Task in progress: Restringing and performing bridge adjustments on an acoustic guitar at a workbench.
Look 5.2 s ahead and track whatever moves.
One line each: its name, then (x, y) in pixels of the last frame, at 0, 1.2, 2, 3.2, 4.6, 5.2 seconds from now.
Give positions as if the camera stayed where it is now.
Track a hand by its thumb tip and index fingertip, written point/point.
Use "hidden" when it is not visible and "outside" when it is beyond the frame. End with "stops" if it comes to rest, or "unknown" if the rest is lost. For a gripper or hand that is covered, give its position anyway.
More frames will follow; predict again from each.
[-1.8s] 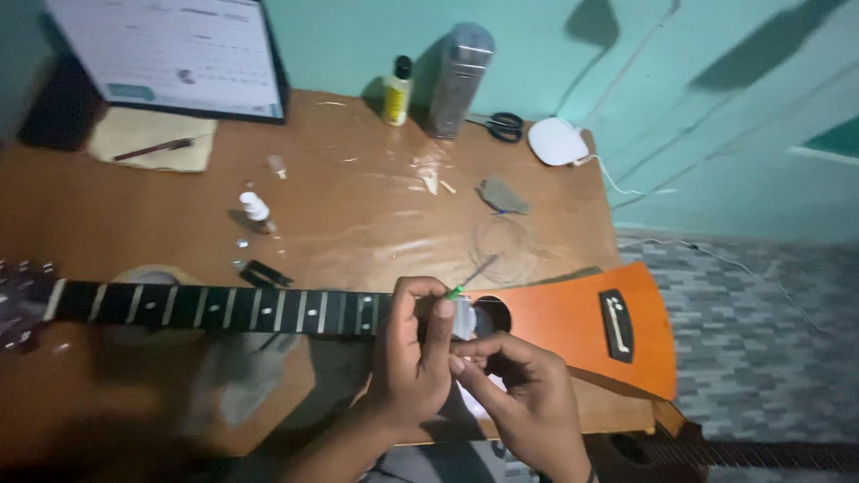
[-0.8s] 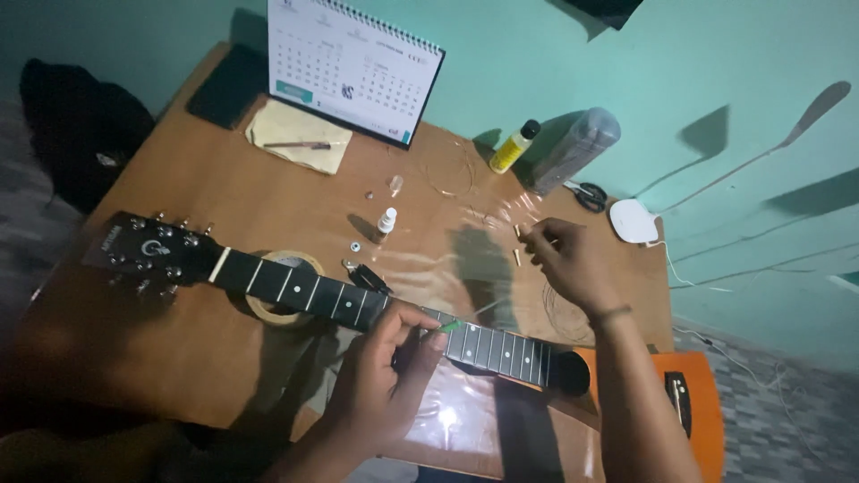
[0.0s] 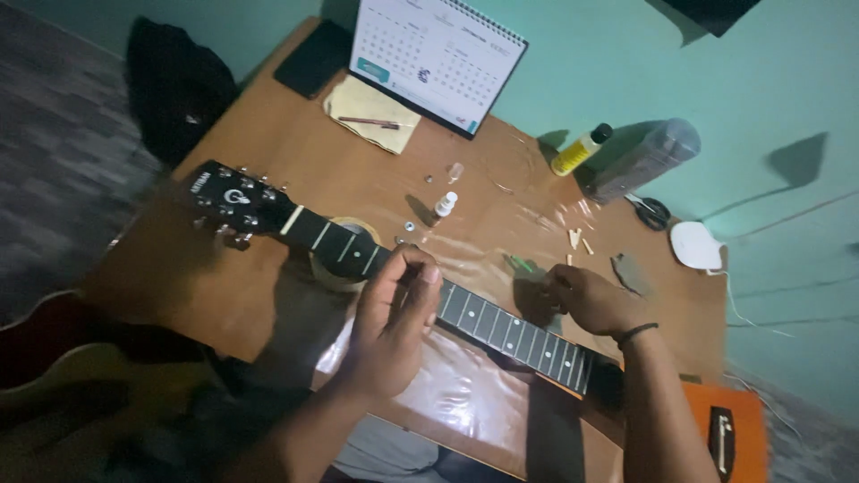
thin metal guitar string: hidden outside (617, 479) outside outside outside
left hand: (434, 274)/(438, 293) (538, 443)/(539, 434) (467, 370)/(459, 405) outside/(608, 473) outside/(586, 467) (567, 469)/(562, 464)
right hand: (550, 281)/(549, 294) outside outside outside outside outside/(690, 470)

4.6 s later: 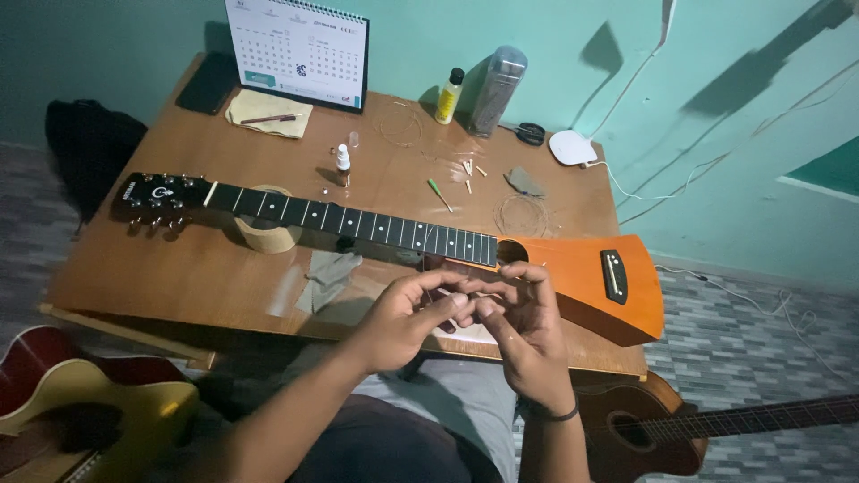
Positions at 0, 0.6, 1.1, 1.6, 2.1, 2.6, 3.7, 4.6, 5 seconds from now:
thin metal guitar string: (472, 298) (474, 288) (473, 277) (478, 271) (477, 279) (461, 289) (459, 297) (475, 312) (488, 318)
left hand: (464, 303)/(477, 288) (446, 277)/(448, 281) (412, 260)/(415, 270) (409, 243)/(413, 256) (383, 235)/(389, 250) (409, 237)/(400, 254) (405, 265)/(409, 294) (411, 288)/(415, 300) (439, 324)/(444, 333)
right hand: (482, 309)/(497, 277) (502, 309)/(535, 254) (523, 300)/(530, 291) (531, 301)/(538, 278) (582, 316)/(582, 311) (555, 306)/(526, 291) (510, 291)/(500, 321) (545, 284)/(526, 313) (543, 288)/(532, 318)

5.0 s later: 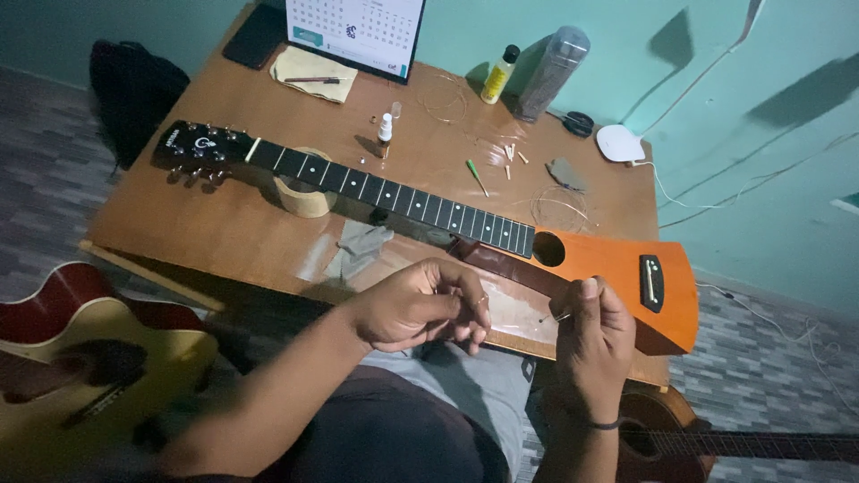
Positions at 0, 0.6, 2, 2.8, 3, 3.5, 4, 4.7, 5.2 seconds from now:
thin metal guitar string: (526, 313) (538, 312) (514, 288) (524, 296) (527, 322) (518, 312) (511, 324) (515, 296) (497, 301)
left hand: (477, 312)/(483, 323) (461, 358)/(491, 291) (440, 235)/(448, 270) (475, 267)/(501, 282) (485, 308)/(505, 339) (466, 299)/(438, 322) (466, 333)/(430, 330) (395, 293)/(469, 265) (374, 271)/(422, 258)
right hand: (587, 288)/(569, 317) (600, 282)/(592, 320) (593, 300)/(569, 315) (576, 316)/(559, 334) (573, 303)/(552, 327) (562, 293)/(558, 326) (554, 291)/(546, 320) (589, 297)/(562, 320) (556, 317)/(546, 316)

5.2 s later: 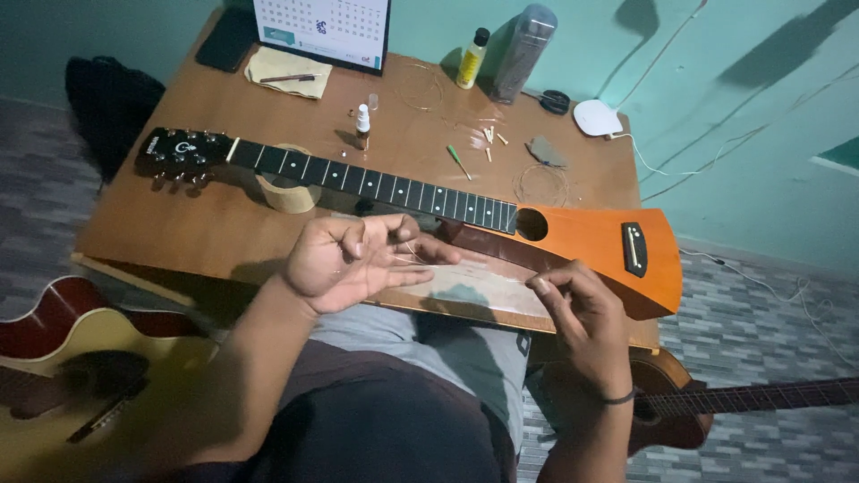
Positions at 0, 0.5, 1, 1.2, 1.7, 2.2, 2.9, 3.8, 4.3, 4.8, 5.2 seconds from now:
thin metal guitar string: (481, 270) (498, 260) (500, 290) (494, 320) (494, 298) (492, 296) (509, 369) (475, 320) (468, 319) (465, 327) (473, 330)
left hand: (358, 249)/(403, 233) (361, 251)/(389, 218) (375, 269)/(404, 235) (386, 277)/(418, 247) (415, 311)/(443, 275) (399, 299)/(432, 263) (368, 281)/(408, 244) (360, 268)/(382, 228) (358, 259)/(383, 224) (365, 260)/(387, 228) (372, 268)/(395, 236)
right hand: (540, 283)/(530, 283) (567, 258)/(567, 253) (618, 268)/(633, 240) (611, 275)/(628, 243) (513, 272)/(529, 244) (564, 283)/(555, 271) (629, 291)/(616, 289) (501, 337)/(498, 303) (493, 340)/(489, 312) (492, 340)/(483, 324) (543, 297)/(532, 273)

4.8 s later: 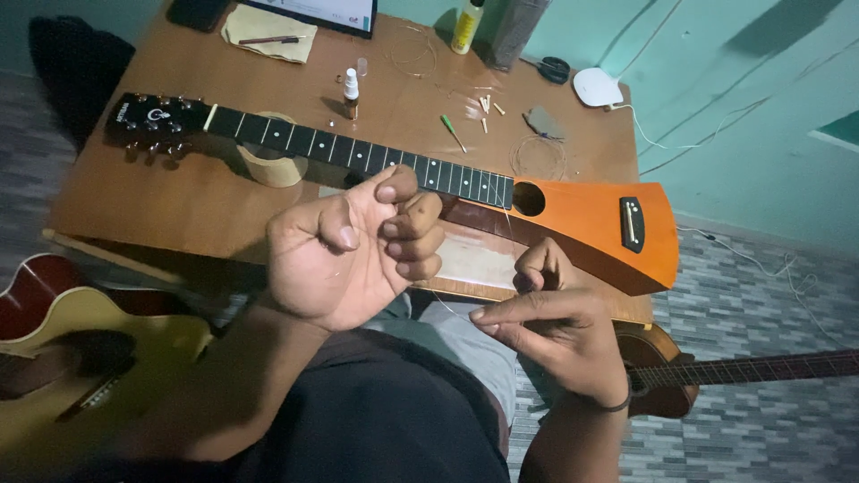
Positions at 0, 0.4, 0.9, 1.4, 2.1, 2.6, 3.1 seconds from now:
thin metal guitar string: (459, 313) (467, 315) (469, 329) (454, 344) (456, 342) (469, 312) (472, 308)
left hand: (351, 243)/(374, 208) (359, 251)/(384, 216) (406, 269)/(418, 231) (425, 271)/(432, 236) (436, 272)/(440, 243) (426, 281)/(439, 243) (429, 283)/(438, 249)
right hand: (487, 325)/(479, 308) (541, 280)/(530, 254) (522, 260)/(527, 247) (500, 265)/(502, 269) (469, 301)/(456, 283) (511, 269)/(506, 260) (513, 271)/(533, 217)

